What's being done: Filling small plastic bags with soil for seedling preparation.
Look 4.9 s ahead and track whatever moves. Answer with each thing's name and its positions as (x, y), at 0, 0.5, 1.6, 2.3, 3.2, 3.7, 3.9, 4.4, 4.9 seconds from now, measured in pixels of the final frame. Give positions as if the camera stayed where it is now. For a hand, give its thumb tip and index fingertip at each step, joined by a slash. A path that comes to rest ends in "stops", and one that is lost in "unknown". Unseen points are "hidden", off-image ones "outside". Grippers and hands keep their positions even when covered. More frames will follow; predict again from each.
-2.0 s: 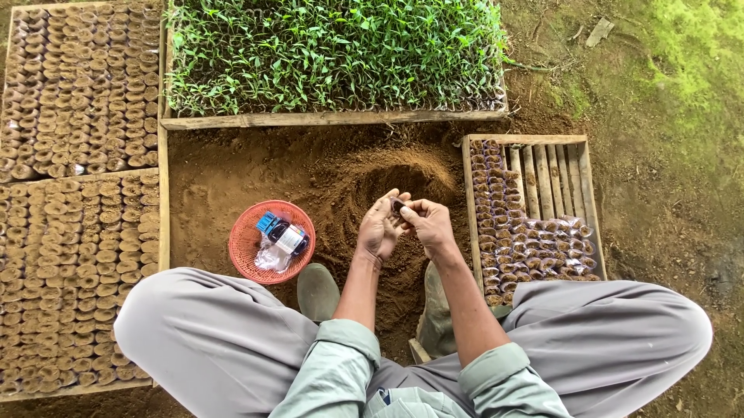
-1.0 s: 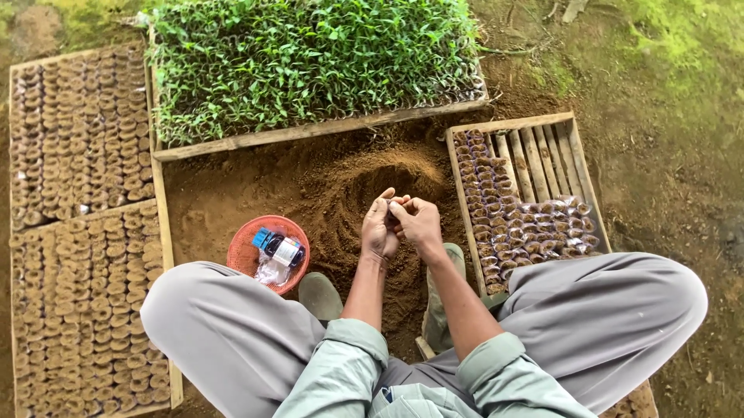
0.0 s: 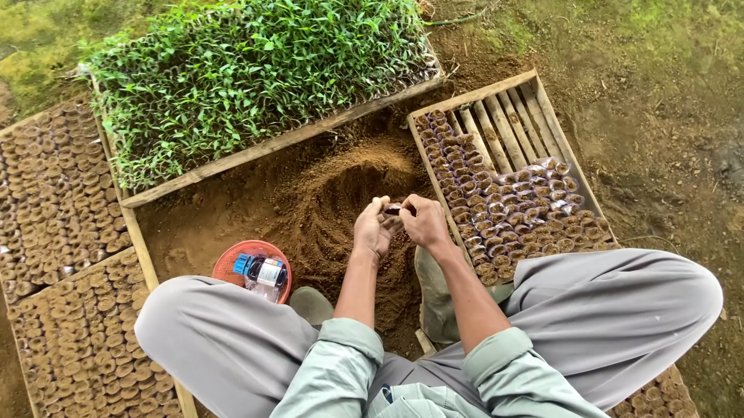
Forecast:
small soil-filled plastic bag: (392, 210) (406, 210) (454, 135) (448, 139) (442, 141) (440, 133) (440, 133) hidden hidden
left hand: (373, 195)/(385, 197) (401, 204)/(398, 206) (432, 135)/(438, 124) (419, 149)/(439, 134) (423, 148)/(430, 134) (422, 151)/(429, 136) (417, 156)/(424, 138) (374, 197)/(376, 182) (342, 236)/(344, 248)
right hand: (404, 212)/(402, 214) (413, 210)/(410, 202) (456, 143)/(454, 139) (443, 150)/(438, 140) (438, 154)/(431, 149) (443, 144)/(437, 131) (448, 140)/(438, 117) (456, 129)/(457, 115) (351, 220)/(354, 221)

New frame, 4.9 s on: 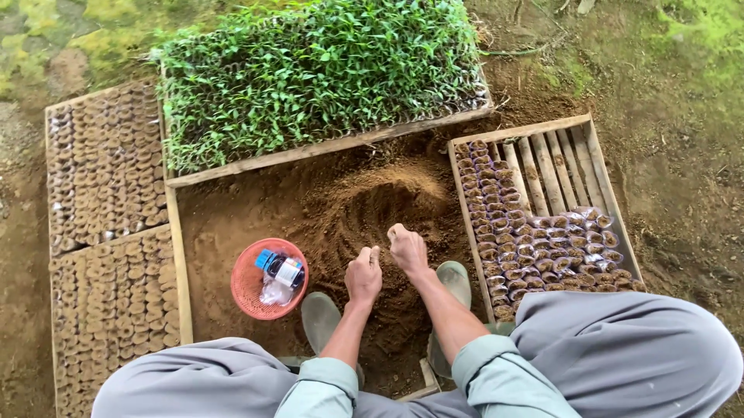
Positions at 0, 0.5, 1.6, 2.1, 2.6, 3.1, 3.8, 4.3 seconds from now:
small clear plastic bag: hidden hidden hidden (273, 261) (276, 263) (277, 263) (328, 245) (369, 244)
left hand: (378, 248)/(377, 260) (361, 254)/(360, 260) (328, 264)/(335, 271) (297, 282)/(305, 285) (332, 258)/(338, 257) (319, 258)/(329, 258) (305, 253)/(320, 245) (361, 243)/(363, 243)
right hand: (389, 233)/(391, 234) (383, 243)/(393, 246) (284, 273)/(282, 272) (282, 277)/(282, 277) (279, 253)/(276, 258) (283, 257)/(290, 257) (338, 236)/(339, 244) (380, 235)/(380, 244)

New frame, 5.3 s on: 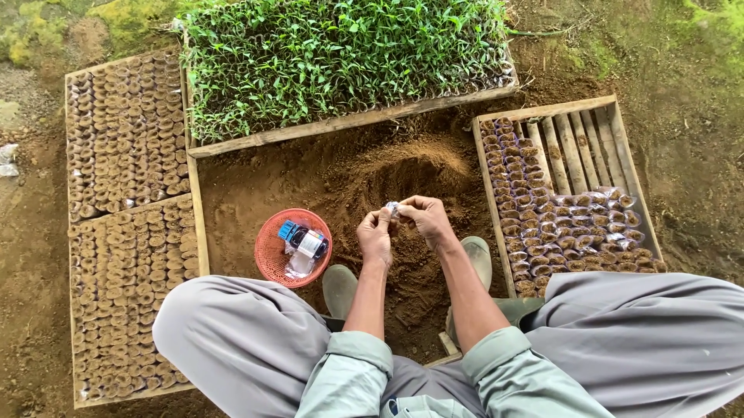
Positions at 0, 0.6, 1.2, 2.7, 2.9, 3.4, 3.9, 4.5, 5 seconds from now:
small clear plastic bag: (392, 209) (384, 209) (386, 211) (392, 212) (390, 213) (391, 213) (376, 209) (371, 207) (377, 207)
left hand: (385, 207)/(388, 214) (386, 214)/(376, 201) (384, 209)/(384, 214) (387, 206)/(388, 207) (385, 207)/(385, 207) (381, 206)/(382, 208) (369, 204)/(369, 208) stops
right hand: (397, 211)/(396, 209) (393, 212)/(391, 212) (393, 206)/(393, 206) (392, 213)/(396, 210) (396, 213)/(397, 210) (392, 221)/(394, 213) (410, 182)/(413, 172) (414, 212)/(408, 212) (383, 204)/(387, 206)

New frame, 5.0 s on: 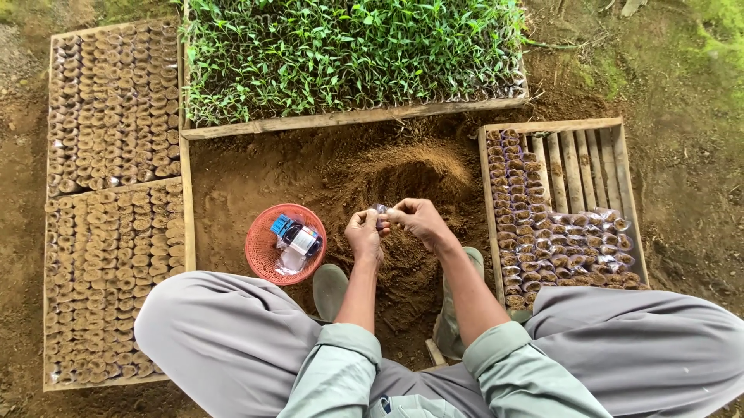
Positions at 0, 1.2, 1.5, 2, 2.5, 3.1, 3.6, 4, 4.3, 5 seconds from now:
small clear plastic bag: (380, 214) (394, 215) (397, 217) (395, 217) stops
left hand: (371, 209)/(371, 211) (396, 222)/(388, 209) (395, 222)/(395, 221) (392, 222)/(393, 224) (390, 224)/(391, 225) (392, 222)/(395, 222) (391, 221)/(394, 223) (389, 218)/(392, 219) (387, 219)/(389, 219) (383, 221)/(384, 221)
right hand: (388, 212)/(391, 214) (402, 223)/(403, 224) (403, 224)/(404, 224) (406, 223)/(406, 224) (408, 212)/(406, 215) (403, 213)/(399, 212) (403, 212)/(400, 210) (402, 219)/(405, 213) (398, 220)/(398, 219) (397, 222)/(397, 222)

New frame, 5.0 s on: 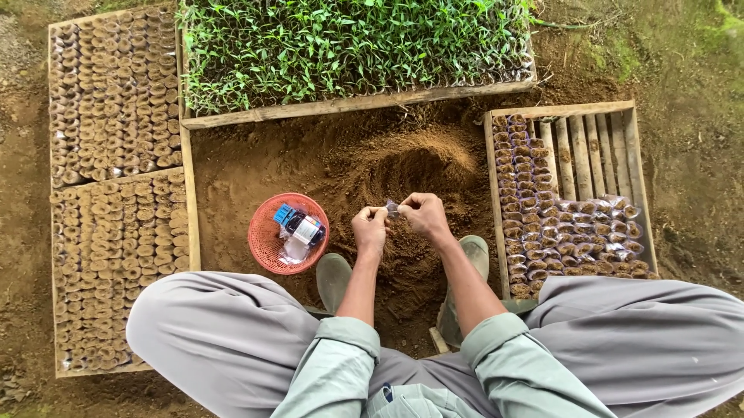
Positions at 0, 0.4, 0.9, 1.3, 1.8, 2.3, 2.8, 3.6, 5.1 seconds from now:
small clear plastic bag: (392, 208) (394, 205) (393, 207) (390, 206) (377, 213) (372, 210) (381, 209) stops
left hand: (385, 211)/(386, 210) (389, 209)/(391, 209) (391, 206)/(390, 207) (385, 204)/(384, 207) (371, 202)/(372, 207) (365, 203)/(368, 202) (370, 201)/(373, 198) (377, 202)/(379, 200) (369, 198)/(375, 198)
right hand: (399, 212)/(399, 212) (403, 207)/(402, 208) (400, 209)/(399, 198) (395, 218)/(394, 213) (407, 205)/(406, 205) (392, 236)/(391, 228) (395, 202)/(391, 200) (399, 204)/(394, 197) (388, 238)/(388, 231)

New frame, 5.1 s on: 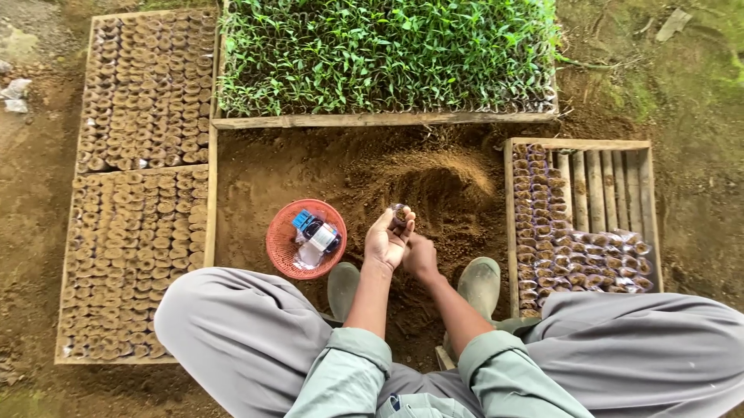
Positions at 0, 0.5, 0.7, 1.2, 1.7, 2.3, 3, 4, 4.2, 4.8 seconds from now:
small clear plastic bag: (400, 217) (406, 220) (410, 219) (411, 222) (412, 226) (418, 228) (426, 220) (399, 218) (400, 217) (405, 221)
left hand: (388, 209)/(394, 209) (395, 209)/(399, 210) (398, 210)/(401, 212) (399, 212)/(403, 212) (405, 214)/(407, 217) (410, 209)/(415, 212) (425, 213)/(424, 216) (388, 206)/(398, 199) stops
right hand: (401, 250)/(401, 244) (432, 207)/(428, 200) (425, 217)/(419, 206) (427, 216)/(416, 205) (421, 216)/(416, 212) (419, 216)/(419, 213) (430, 218)/(431, 221) (406, 242)/(407, 243) (400, 246)/(399, 243) (427, 211)/(425, 207)

